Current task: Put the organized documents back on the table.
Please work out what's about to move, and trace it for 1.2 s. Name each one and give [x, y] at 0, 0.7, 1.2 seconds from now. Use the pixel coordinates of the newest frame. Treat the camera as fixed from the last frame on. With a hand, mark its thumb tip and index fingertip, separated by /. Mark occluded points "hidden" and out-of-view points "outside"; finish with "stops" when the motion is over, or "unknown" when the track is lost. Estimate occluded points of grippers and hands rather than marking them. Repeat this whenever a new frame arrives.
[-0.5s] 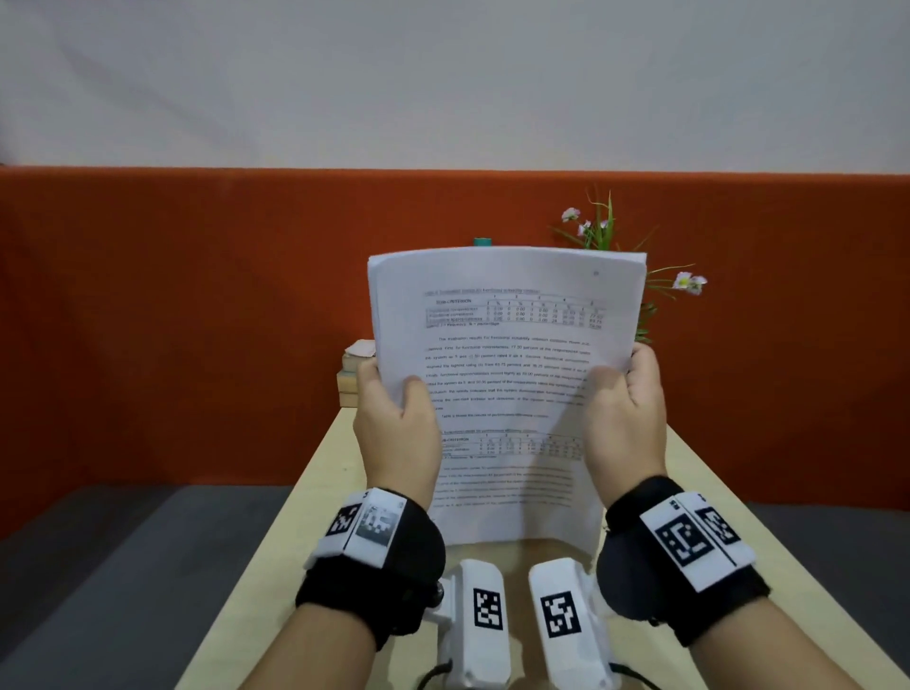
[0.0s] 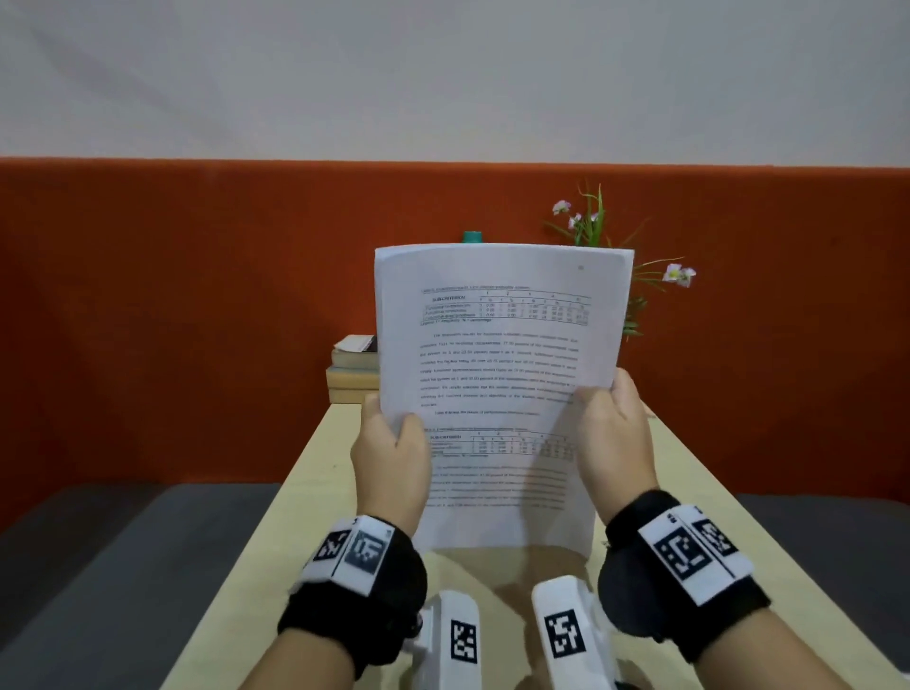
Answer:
stack of printed white papers: [500, 396] [437, 429] [388, 472]
left hand: [407, 410]/[407, 384] [351, 463]/[346, 433] [301, 495]/[306, 487]
right hand: [586, 382]/[566, 373] [525, 453]/[520, 419] [461, 486]/[454, 509]

